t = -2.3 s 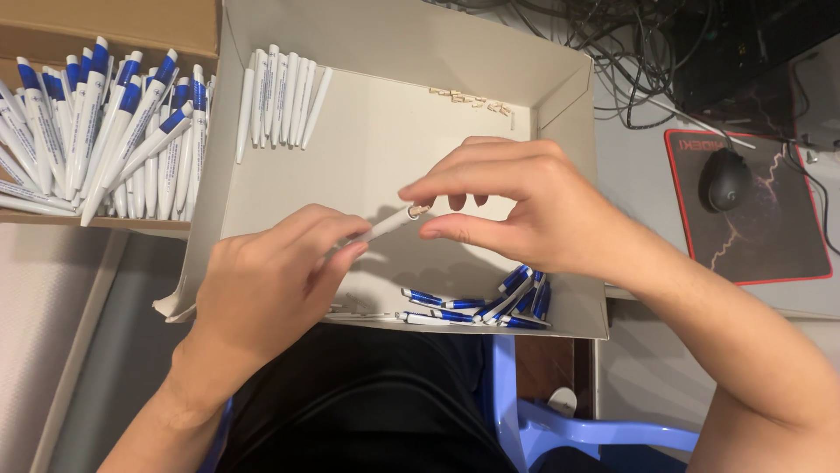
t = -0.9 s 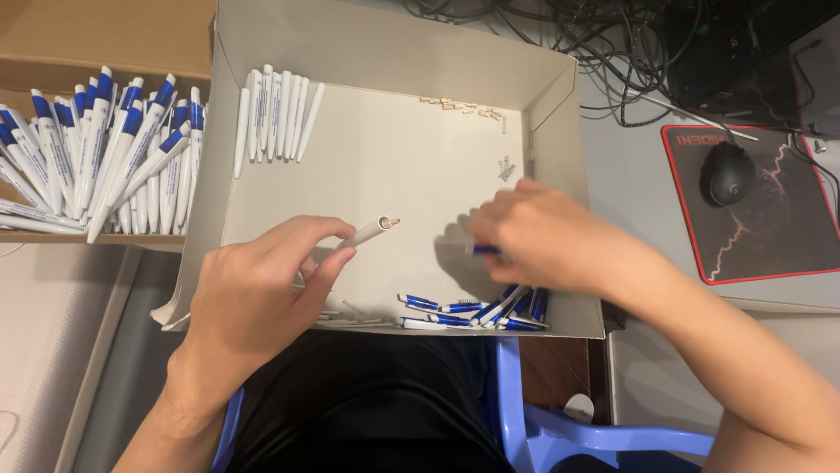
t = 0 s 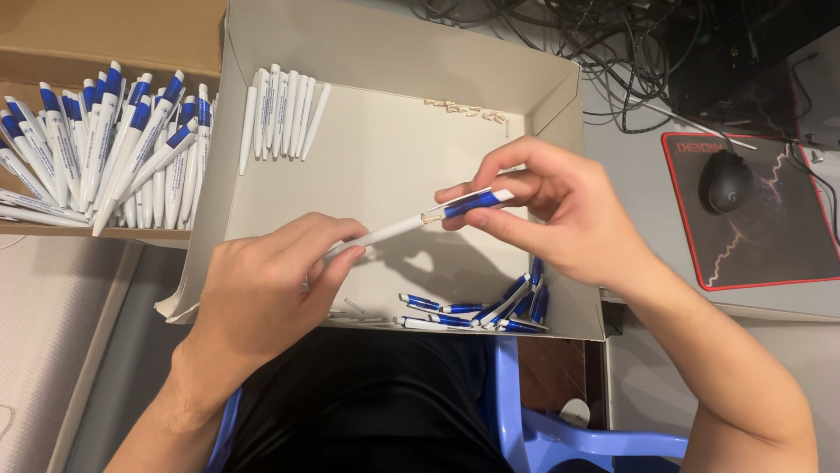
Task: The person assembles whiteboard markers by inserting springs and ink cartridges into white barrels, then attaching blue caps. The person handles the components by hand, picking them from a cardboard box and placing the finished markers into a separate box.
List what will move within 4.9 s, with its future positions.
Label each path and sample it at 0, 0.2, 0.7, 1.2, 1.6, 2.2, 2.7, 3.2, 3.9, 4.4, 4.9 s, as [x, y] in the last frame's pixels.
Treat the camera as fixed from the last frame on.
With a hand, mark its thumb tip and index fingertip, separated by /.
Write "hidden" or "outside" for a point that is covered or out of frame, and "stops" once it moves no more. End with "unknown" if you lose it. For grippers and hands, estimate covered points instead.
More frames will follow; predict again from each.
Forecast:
white pen barrel with copper-colored insert: [370, 238] [370, 238] [377, 234] [388, 226] [402, 208] [422, 213] [417, 212] [420, 221] [417, 223] stops
blue pen cap with white clip: [472, 202] [470, 205] [470, 219] [485, 210] [481, 214] [473, 221] [464, 216] [459, 224] [452, 224] [458, 229] [455, 232]
left hand: [353, 244]/[358, 242] [353, 244]/[361, 242] [357, 232]/[355, 228] [383, 240]/[384, 239] [339, 235]/[386, 232] [433, 218]/[400, 229] [414, 222]/[411, 220] [426, 230]/[400, 226] [422, 244]/[415, 217] [414, 226]/[390, 225] [428, 250]/[409, 224]
right hand: [470, 218]/[480, 197] [465, 221]/[479, 201] [462, 236]/[476, 216] [475, 227]/[487, 208] [468, 225]/[487, 231] [477, 205]/[468, 230] [469, 225]/[458, 212] [477, 213]/[468, 255] [473, 221]/[462, 239] [458, 243]/[449, 222] [470, 224]/[464, 256]

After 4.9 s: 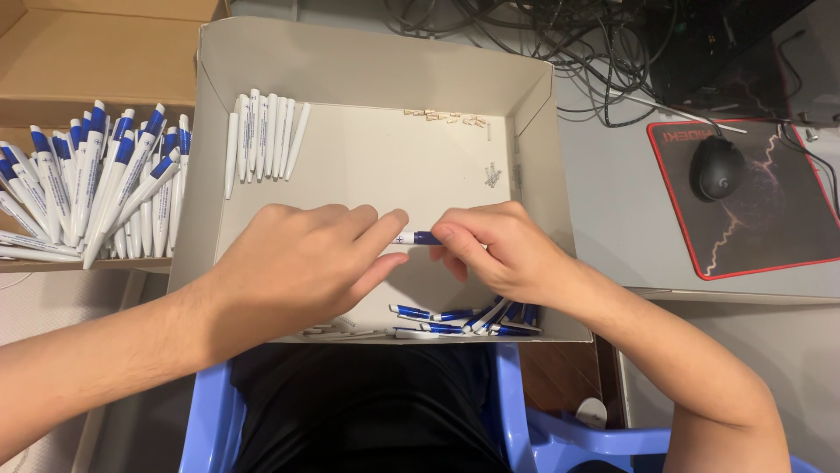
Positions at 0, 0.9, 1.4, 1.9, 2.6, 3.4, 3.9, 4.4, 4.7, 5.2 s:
white pen barrel with copper-colored insert: [390, 238] [387, 242] [392, 236] [391, 237] [392, 243] [113, 172] [21, 148] [45, 155] hidden hidden
blue pen cap with white clip: [428, 238] [419, 243] [430, 237] [422, 240] [429, 244] [135, 152] [36, 121] [52, 131] hidden hidden
left hand: [401, 258]/[381, 233] [396, 254]/[372, 236] [388, 242]/[375, 233] [392, 238]/[365, 246] [394, 250]/[375, 238] unknown
right hand: [440, 229]/[441, 260] [435, 240]/[433, 261] [426, 251]/[424, 237] [439, 240]/[431, 256] [444, 235]/[455, 269] [453, 220]/[432, 252] [440, 230]/[440, 256] [442, 230]/[448, 261] [456, 222]/[455, 259] [481, 214]/[487, 245]

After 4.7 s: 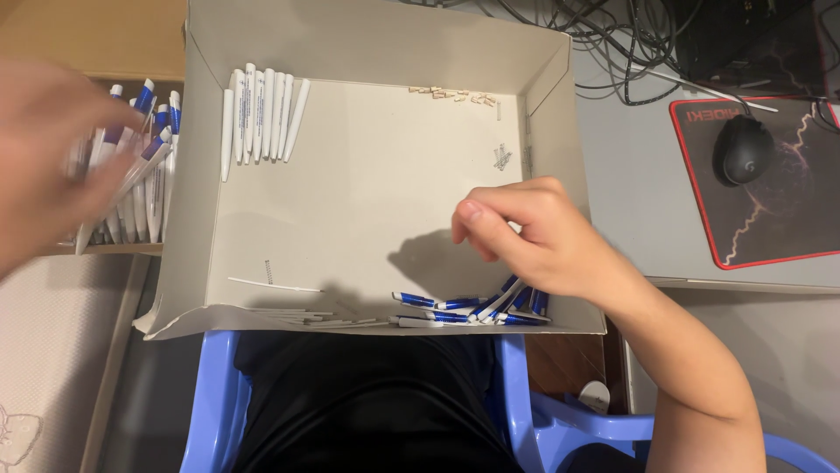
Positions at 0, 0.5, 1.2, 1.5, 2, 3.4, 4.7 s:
small metal spring: [269, 271] [269, 271] [382, 231] [468, 226] [468, 223] [467, 215] [476, 220]
thin white ink cartridge: [277, 285] [277, 285] [277, 285] [277, 285] [277, 285] [396, 242] [458, 232]
left hand: [135, 138]/[138, 129] [231, 245]/[239, 269] [368, 237]/[367, 235] [435, 246]/[430, 233] [323, 237]/[302, 265] [378, 249]/[378, 250] [454, 238]/[450, 242]
right hand: [465, 209]/[464, 247] [492, 199]/[497, 232] [468, 236]/[467, 235] [472, 239]/[461, 229] [478, 233]/[474, 230] [483, 224]/[477, 221] [473, 238]/[462, 228]

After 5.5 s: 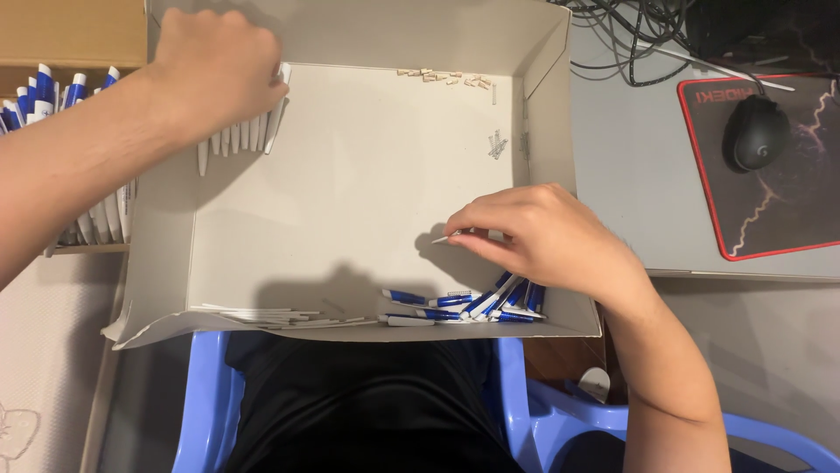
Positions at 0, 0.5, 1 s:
small metal spring: [451, 236] [454, 238] [452, 212]
thin white ink cartridge: [465, 234] [469, 237] [460, 217]
white pen barrel: [277, 110] [293, 111] [387, 191]
left hand: [275, 83]/[246, 86] [309, 96]/[287, 98] [388, 200]/[375, 188]

